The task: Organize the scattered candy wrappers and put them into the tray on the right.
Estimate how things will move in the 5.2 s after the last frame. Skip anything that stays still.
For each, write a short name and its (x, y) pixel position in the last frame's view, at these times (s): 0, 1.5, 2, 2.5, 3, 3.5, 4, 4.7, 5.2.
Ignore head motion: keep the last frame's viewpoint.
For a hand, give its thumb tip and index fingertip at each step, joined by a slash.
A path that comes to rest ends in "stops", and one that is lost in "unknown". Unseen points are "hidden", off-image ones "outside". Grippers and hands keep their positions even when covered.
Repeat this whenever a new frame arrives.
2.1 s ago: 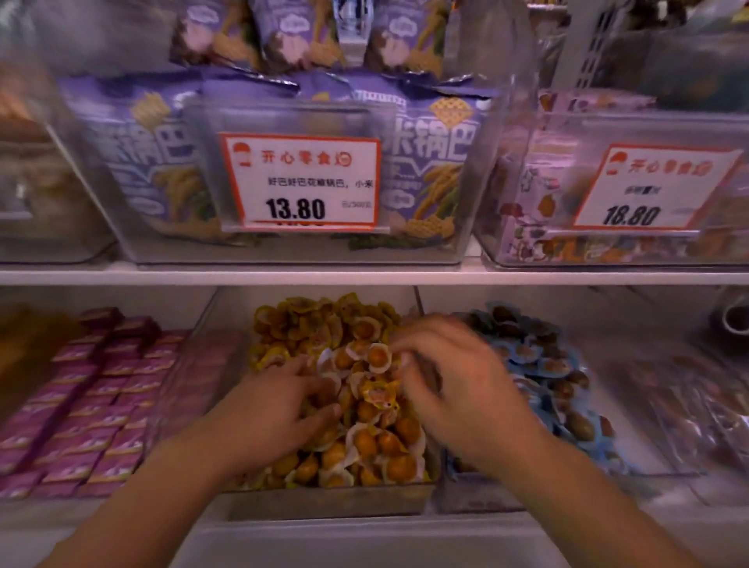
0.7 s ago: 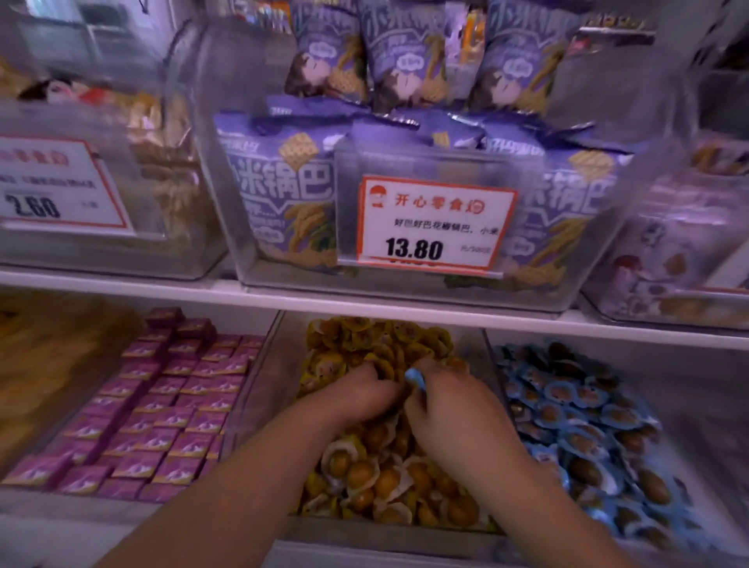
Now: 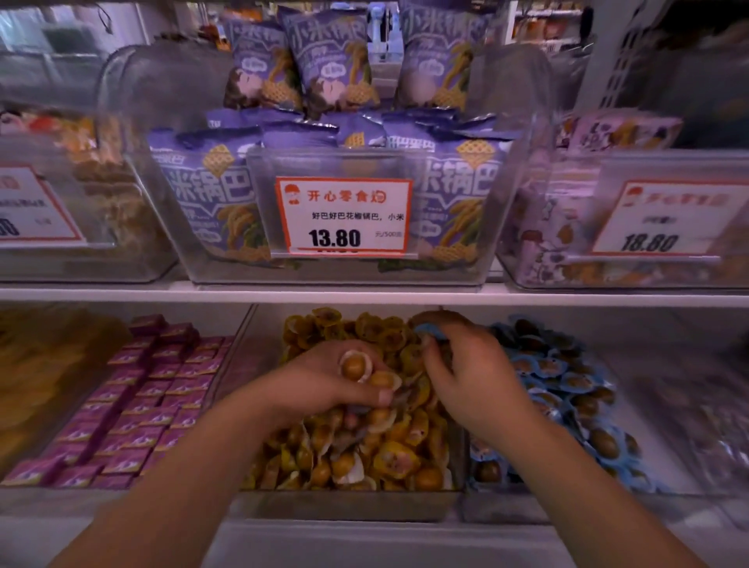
blue-wrapped egg-shaped candy: (429, 331) (372, 367) (366, 368) (444, 336) hidden hidden hidden hidden hidden
blue-wrapped egg-shaped candy: hidden hidden hidden hidden hidden (335, 375) (313, 390) (440, 347) hidden
left hand: (391, 401)/(382, 380) (319, 359)/(314, 364) (320, 338)/(308, 343) (345, 365)/(352, 349) (303, 444)/(305, 424) (336, 459)/(326, 439) (346, 481)/(334, 433) (331, 391)/(334, 376) (383, 349)/(351, 329)
right hand: (424, 336)/(413, 320) (364, 365)/(351, 361) (369, 368)/(351, 343) (439, 328)/(437, 320) (381, 378)/(357, 367) (338, 370)/(343, 372) (303, 397)/(301, 389) (421, 327)/(418, 316) (443, 355)/(442, 337)

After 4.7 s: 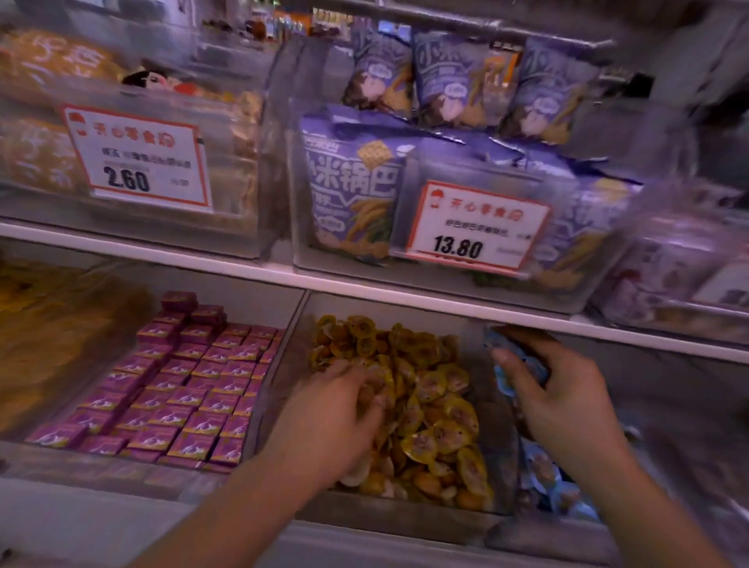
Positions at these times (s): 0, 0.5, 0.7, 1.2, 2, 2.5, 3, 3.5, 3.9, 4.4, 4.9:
blue-wrapped egg-shaped candy: hidden hidden hidden hidden (336, 348) (407, 404) (409, 434) (407, 406) (404, 429) (395, 417) (441, 432)
blue-wrapped egg-shaped candy: hidden hidden hidden hidden hidden (373, 404) (378, 408) (368, 365) (374, 399) (371, 409) (427, 379)
left hand: (383, 396)/(381, 381) (420, 362)/(383, 338) (406, 405)/(394, 384) (391, 454)/(381, 406) (374, 434)/(381, 405) (369, 428)/(383, 370) (385, 417)/(375, 409) (366, 376)/(368, 366) (362, 388)/(368, 380) (365, 397)/(375, 382) (416, 384)/(422, 349)
right hand: (491, 346)/(486, 335) (503, 377)/(495, 360) (499, 380)/(497, 356) (369, 356)/(359, 351) (334, 367)/(327, 350) (386, 425)/(371, 397) (419, 422)/(400, 393) (394, 417)/(392, 406) (429, 411)/(412, 385) (393, 423)/(374, 393) (417, 351)/(385, 369)

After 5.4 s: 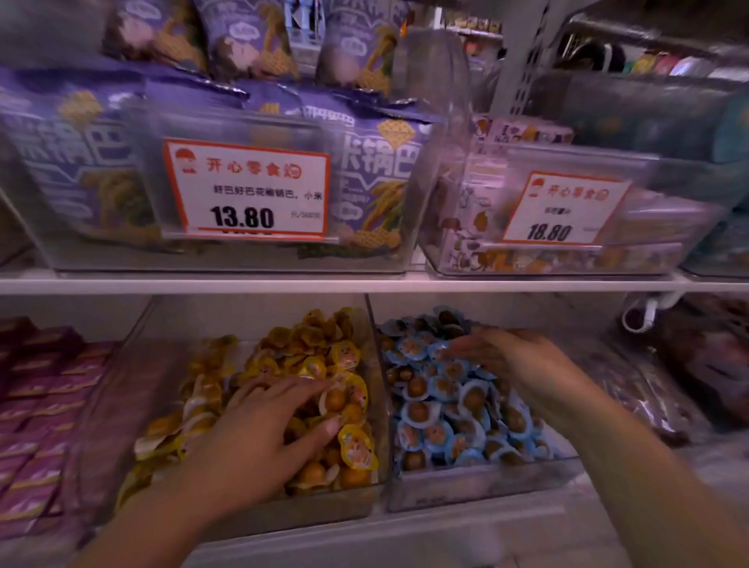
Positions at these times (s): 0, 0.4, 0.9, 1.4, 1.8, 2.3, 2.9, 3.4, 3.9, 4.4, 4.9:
blue-wrapped egg-shaped candy: hidden hidden hidden hidden hidden hidden (277, 349) (333, 344) hidden hidden hidden
left hand: (336, 419)/(337, 380) (275, 440)/(263, 439) (152, 445)/(173, 417) (151, 425)/(175, 402) (131, 414)/(157, 396) (135, 410)/(166, 392) (130, 407)/(157, 393) (201, 412)/(221, 397) (277, 359)/(288, 348) (255, 360)/(251, 350) (267, 355)/(271, 344)
right hand: (474, 331)/(453, 345) (362, 333)/(338, 334) (199, 364)/(217, 359) (188, 384)/(204, 381) (258, 361)/(240, 377) (206, 357)/(215, 355) (249, 341)/(246, 343) (326, 319)/(317, 326) (370, 342)/(364, 325) stops

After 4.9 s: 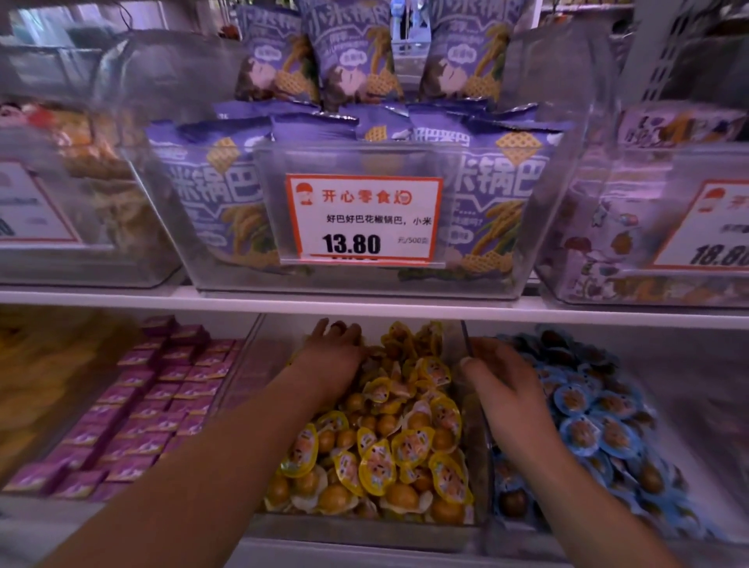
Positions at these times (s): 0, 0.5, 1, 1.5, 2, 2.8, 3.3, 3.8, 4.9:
blue-wrapped egg-shaped candy: hidden hidden hidden hidden hidden hidden (451, 408) (567, 421) hidden
left hand: (357, 363)/(360, 352) (440, 354)/(434, 353) (451, 403)/(449, 364) (338, 394)/(326, 388) (415, 377)/(399, 334) (387, 329)/(394, 328) (433, 357)/(478, 364) (430, 418)/(428, 386) (419, 452)/(429, 406)
right hand: (462, 358)/(460, 341) (445, 365)/(446, 331) (484, 379)/(481, 347) (479, 375)/(464, 364) (477, 376)/(461, 364) (483, 376)/(470, 357) (447, 400)/(438, 352) (552, 406)/(551, 385) (470, 369)/(455, 357)

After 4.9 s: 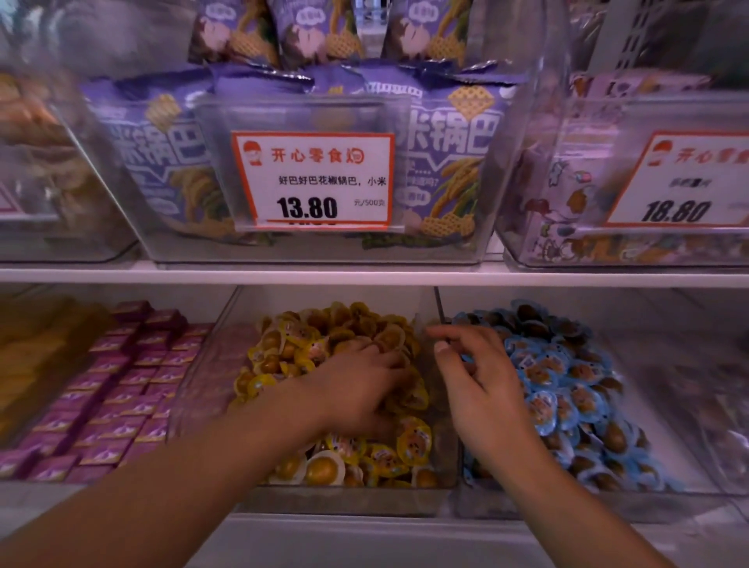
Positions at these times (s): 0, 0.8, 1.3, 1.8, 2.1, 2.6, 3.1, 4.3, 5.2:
blue-wrapped egg-shaped candy: hidden hidden (402, 418) (402, 418) (385, 389) (358, 346) hidden hidden hidden
yellow-wrapped egg-shaped candies: hidden hidden hidden (293, 361) (296, 380) (285, 348) hidden hidden hidden
left hand: (396, 425)/(406, 381) (373, 436)/(393, 366) (368, 422)/(388, 386) (313, 362)/(315, 337) (296, 380)/(305, 347) (286, 352)/(295, 328) (379, 446)/(386, 412) (412, 354)/(404, 368) (377, 356)/(388, 333)
right hand: (442, 341)/(427, 330) (439, 344)/(426, 333) (439, 345)/(427, 330) (426, 347)/(413, 323) (380, 421)/(370, 405) (367, 337)/(349, 326) (438, 369)/(436, 337) (406, 387)/(410, 338) (460, 370)/(456, 356)

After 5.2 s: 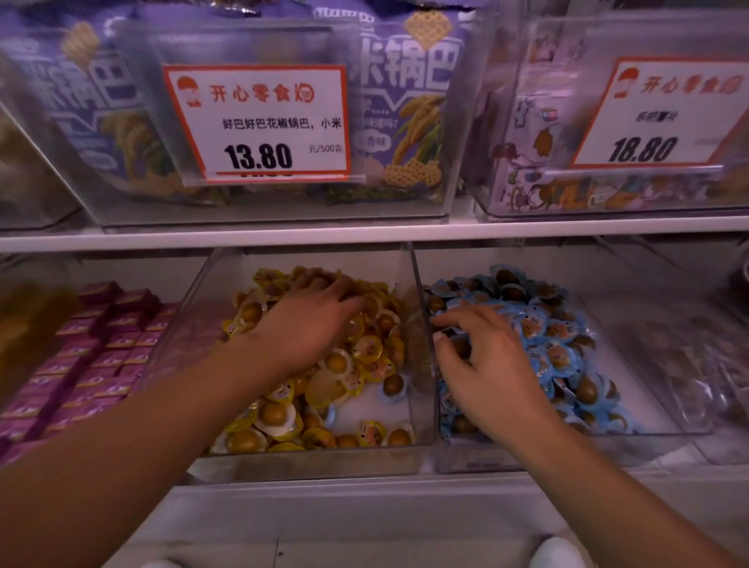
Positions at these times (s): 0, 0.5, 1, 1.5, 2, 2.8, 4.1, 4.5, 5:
blue-wrapped egg-shaped candy: hidden hidden (262, 331) (262, 331) (262, 331) (262, 331) (483, 320) hidden hidden
left hand: (357, 326)/(367, 303) (402, 411)/(400, 372) (366, 370)/(378, 361) (394, 372)/(389, 360) (245, 350)/(250, 315) (224, 349)/(235, 312) (251, 337)/(272, 323) (198, 360)/(217, 334) (194, 369)/(220, 344)
right hand: (438, 333)/(434, 320) (437, 332)/(433, 319) (440, 333)/(433, 320) (441, 330)/(433, 318) (313, 406)/(293, 434) (335, 407)/(326, 390) (470, 311)/(469, 300) (254, 368)/(263, 446) (309, 319)/(293, 347)

